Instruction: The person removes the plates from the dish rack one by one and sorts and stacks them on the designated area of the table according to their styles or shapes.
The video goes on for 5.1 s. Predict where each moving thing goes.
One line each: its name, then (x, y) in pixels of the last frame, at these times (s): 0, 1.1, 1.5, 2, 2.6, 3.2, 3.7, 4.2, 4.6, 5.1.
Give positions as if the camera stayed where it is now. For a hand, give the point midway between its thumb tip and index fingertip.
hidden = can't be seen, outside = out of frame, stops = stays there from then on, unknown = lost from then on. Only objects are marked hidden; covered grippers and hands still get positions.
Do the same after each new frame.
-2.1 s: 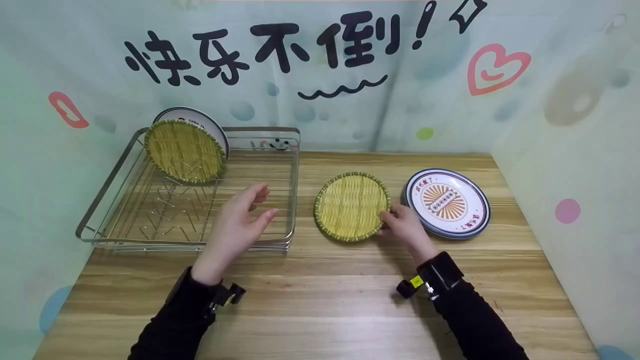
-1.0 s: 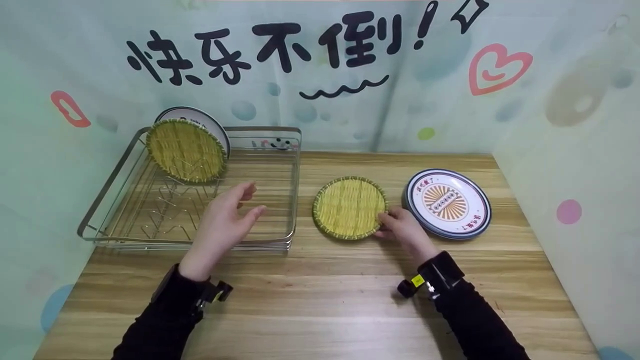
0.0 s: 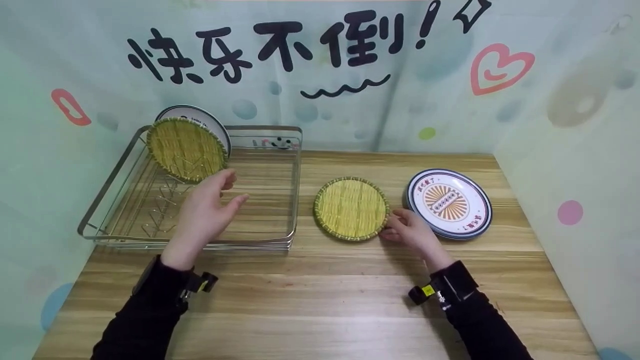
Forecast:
left hand: (239, 178) (228, 158) (222, 148) (214, 135) (209, 127) (212, 130) (209, 129) (206, 127) (205, 133) (200, 136)
right hand: (387, 208) (395, 207) (396, 208) (396, 209) (395, 210) (398, 212) (398, 212) (399, 213) (399, 213) (389, 211)

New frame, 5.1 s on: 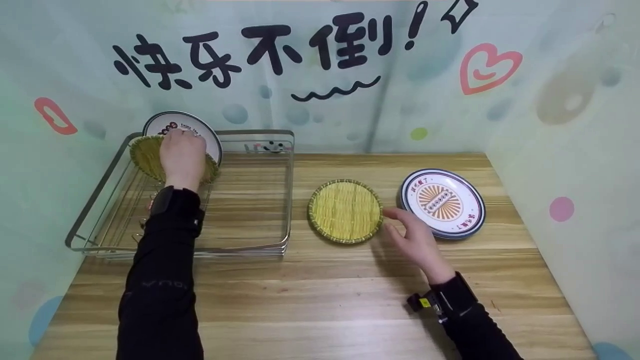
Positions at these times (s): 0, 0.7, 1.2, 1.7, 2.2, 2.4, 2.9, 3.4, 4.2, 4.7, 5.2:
yellow woven-pattern plate: (174, 160) (175, 162) (180, 159) (184, 155) (181, 147) (183, 144) (185, 136) (192, 137) (222, 149) (251, 159) (288, 175)
left hand: (190, 143) (179, 143) (174, 140) (172, 133) (163, 126) (161, 120) (149, 113) (146, 114) (169, 127) (198, 134) (237, 142)

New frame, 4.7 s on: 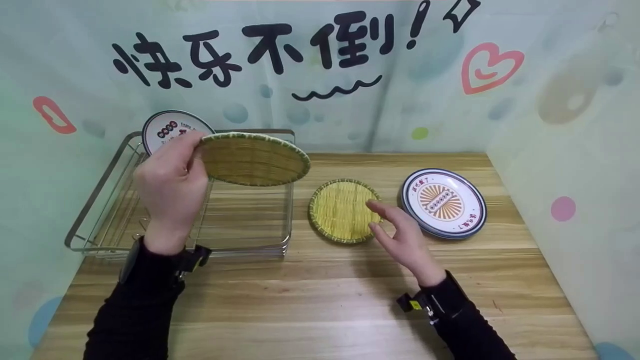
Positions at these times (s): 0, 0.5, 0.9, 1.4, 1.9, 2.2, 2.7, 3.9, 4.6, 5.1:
yellow woven-pattern plate: (252, 159) (290, 175) (319, 184) (337, 193) (346, 196) (348, 192) (357, 186) (351, 205) stops
left hand: (199, 134) (238, 142) (266, 151) (290, 160) (301, 164) (295, 159) (280, 165) (250, 179) (234, 185) (233, 186)
right hand: (368, 208) (359, 206) (359, 207) (367, 207) (379, 205) (381, 205) (387, 207) (376, 213) stops

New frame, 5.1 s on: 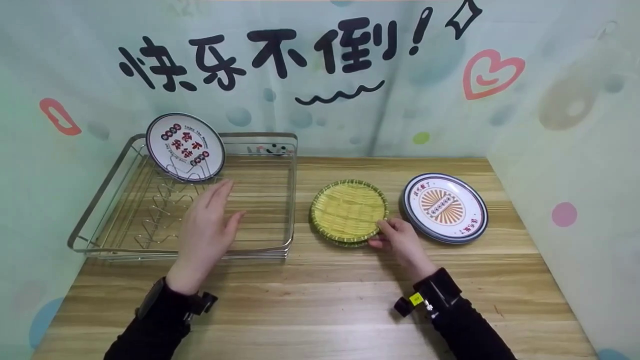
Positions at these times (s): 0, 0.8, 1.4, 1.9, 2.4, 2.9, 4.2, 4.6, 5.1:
left hand: (236, 189) (222, 171) (208, 151) (199, 146) (195, 137) (187, 126) (201, 108) (206, 110) (206, 121)
right hand: (374, 216) (377, 219) (379, 220) (390, 218) (395, 218) (400, 219) (402, 220) stops

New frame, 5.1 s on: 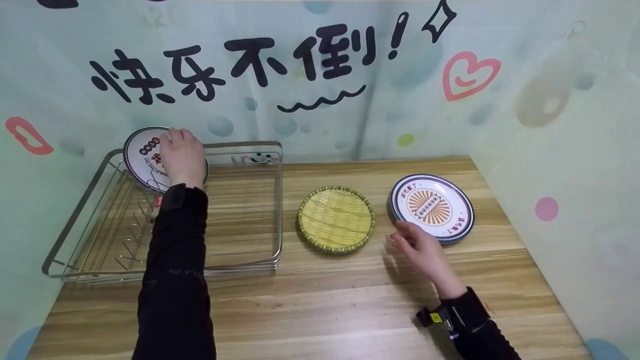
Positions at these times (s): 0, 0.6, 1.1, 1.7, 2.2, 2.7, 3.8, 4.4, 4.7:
white plate with large red Chinese characters: (165, 160) (160, 168) (173, 166) (195, 162) (203, 159) (214, 159) (287, 183) (314, 196) (323, 206)
left hand: (186, 133) (174, 155) (176, 151) (197, 143) (186, 139) (187, 138) (244, 158) (270, 171) (278, 180)
right hand: (393, 224) (389, 224) (388, 223) (386, 224) (383, 224) (381, 222) (353, 213) (351, 204) (359, 208)

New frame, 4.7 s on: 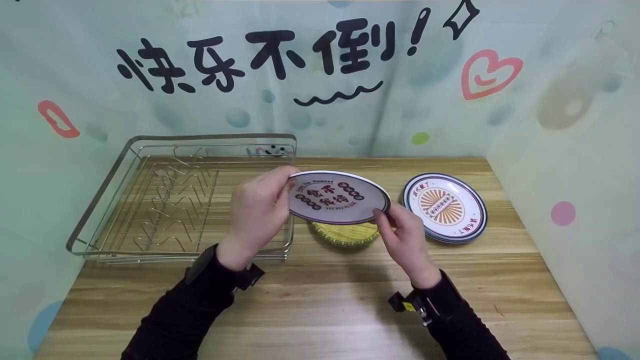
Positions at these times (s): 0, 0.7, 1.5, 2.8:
white plate with large red Chinese characters: (337, 197) (357, 194) (408, 185) (446, 205)
left hand: (294, 170) (298, 179) (260, 199) (214, 212)
right hand: (372, 202) (392, 201) (432, 205) (470, 217)

